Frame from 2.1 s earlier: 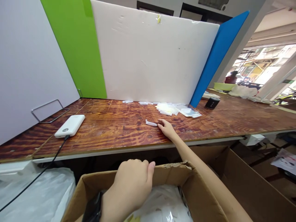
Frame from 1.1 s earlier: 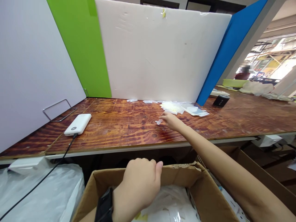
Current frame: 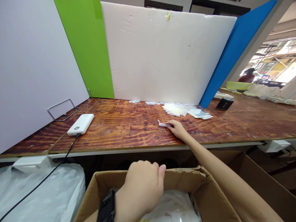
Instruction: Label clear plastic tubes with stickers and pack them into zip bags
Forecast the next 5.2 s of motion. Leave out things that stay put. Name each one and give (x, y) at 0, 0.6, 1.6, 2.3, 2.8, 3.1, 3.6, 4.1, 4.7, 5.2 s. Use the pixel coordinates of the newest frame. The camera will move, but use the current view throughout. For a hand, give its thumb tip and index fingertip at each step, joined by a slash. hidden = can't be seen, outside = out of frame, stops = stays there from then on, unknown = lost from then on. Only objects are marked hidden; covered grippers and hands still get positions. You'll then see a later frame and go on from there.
clear plastic tube with open flip cap: (163, 125) (163, 125) (166, 121) (166, 126) (166, 126) (166, 127) (169, 127) (178, 126) (181, 126) (183, 125)
right hand: (167, 125)/(165, 124) (165, 126)/(163, 127) (169, 123)/(165, 121) (168, 126)/(167, 126) (171, 125)/(167, 127) (169, 126)/(168, 129) (172, 127)/(170, 128) (182, 126)/(180, 123) (184, 126)/(182, 122) (185, 125)/(184, 122)

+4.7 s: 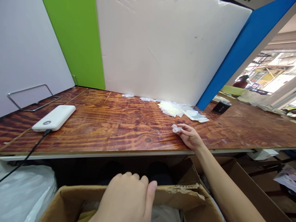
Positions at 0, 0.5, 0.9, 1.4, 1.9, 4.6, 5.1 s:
clear plastic tube with open flip cap: (177, 129) (178, 128) (176, 128) (166, 128) (166, 126) (93, 99) (93, 99)
left hand: (149, 180)/(146, 199) (150, 181)/(146, 199) (149, 182)/(145, 200) (151, 182)/(147, 197) (149, 184)/(142, 205) unknown
right hand: (180, 130)/(178, 125) (181, 129)/(180, 125) (179, 129)/(179, 126) (170, 131)/(168, 127) (173, 126)/(173, 123) (120, 99)/(121, 95) (123, 97)/(125, 96)

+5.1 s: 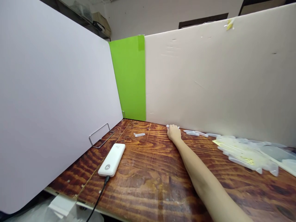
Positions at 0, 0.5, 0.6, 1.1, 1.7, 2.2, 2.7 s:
pair of clear capped tubes: (172, 127) (197, 160) (225, 195) hidden hidden hidden outside
right hand: (166, 129)/(167, 127) (173, 153)/(182, 164) (183, 172)/(195, 183) (201, 215)/(195, 205) (190, 181)/(184, 167) (236, 163)/(237, 159) (228, 139)/(228, 138)

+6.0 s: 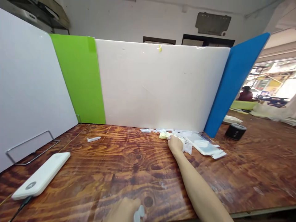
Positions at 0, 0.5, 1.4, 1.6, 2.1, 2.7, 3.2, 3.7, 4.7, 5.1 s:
pair of clear capped tubes: hidden (134, 201) (106, 179) (106, 180) (106, 178) (108, 177) (110, 178) (112, 176) (107, 176) (120, 182)
yellow sticker sheet: (167, 136) (154, 131) (125, 168) (124, 168) (117, 163) (117, 161) (120, 161) (121, 161) (121, 169) (117, 169)
right hand: (168, 138)/(170, 139) (158, 134)/(157, 134) (155, 145)/(156, 139) (137, 156)/(137, 155) (123, 176)/(122, 177) (125, 173)/(124, 176) (126, 175)/(125, 176) (126, 176)/(128, 178) (127, 177)/(129, 179) (125, 174)/(129, 176)

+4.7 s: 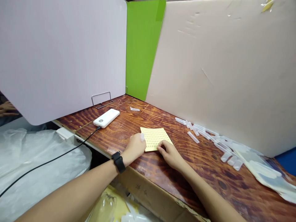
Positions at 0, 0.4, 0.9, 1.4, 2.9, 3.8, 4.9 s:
pair of clear capped tubes: (142, 138) (153, 146) (156, 148) (156, 148) (154, 158) (156, 155) (156, 156)
left hand: (144, 140)/(146, 142) (154, 147)/(151, 152) (156, 150)/(154, 154) (156, 148)/(157, 155) (148, 158)/(152, 159) (154, 158)/(162, 155) (154, 158)/(160, 156)
right hand: (158, 147)/(159, 149) (161, 143)/(162, 146) (161, 146)/(162, 150) (159, 145)/(158, 147) (158, 149)/(157, 153) (159, 152)/(160, 157) (158, 147)/(157, 146)

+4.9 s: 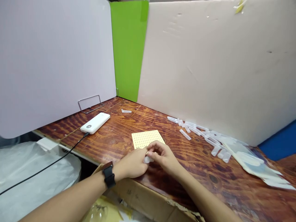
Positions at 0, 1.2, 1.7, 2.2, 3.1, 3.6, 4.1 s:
pair of clear capped tubes: (148, 159) hidden (121, 142) stops
clear capped tubes: (216, 150) (217, 152) (207, 142) (161, 147) (147, 151) (149, 162) (154, 168)
clear capped tubes: (224, 155) (224, 155) (224, 155) (224, 155) (221, 154) (173, 144) (162, 156)
left hand: (147, 161)/(153, 159) (134, 142)/(131, 132) (138, 143)/(138, 135) (156, 157)/(156, 156) (153, 151)/(150, 157) (147, 162)/(157, 150) (158, 162)/(166, 153)
right hand: (149, 150)/(149, 149) (214, 139)/(220, 141) (201, 134)/(202, 136) (151, 145)/(148, 143) (216, 146)/(223, 148) (166, 137)/(164, 139) (152, 147)/(149, 150)

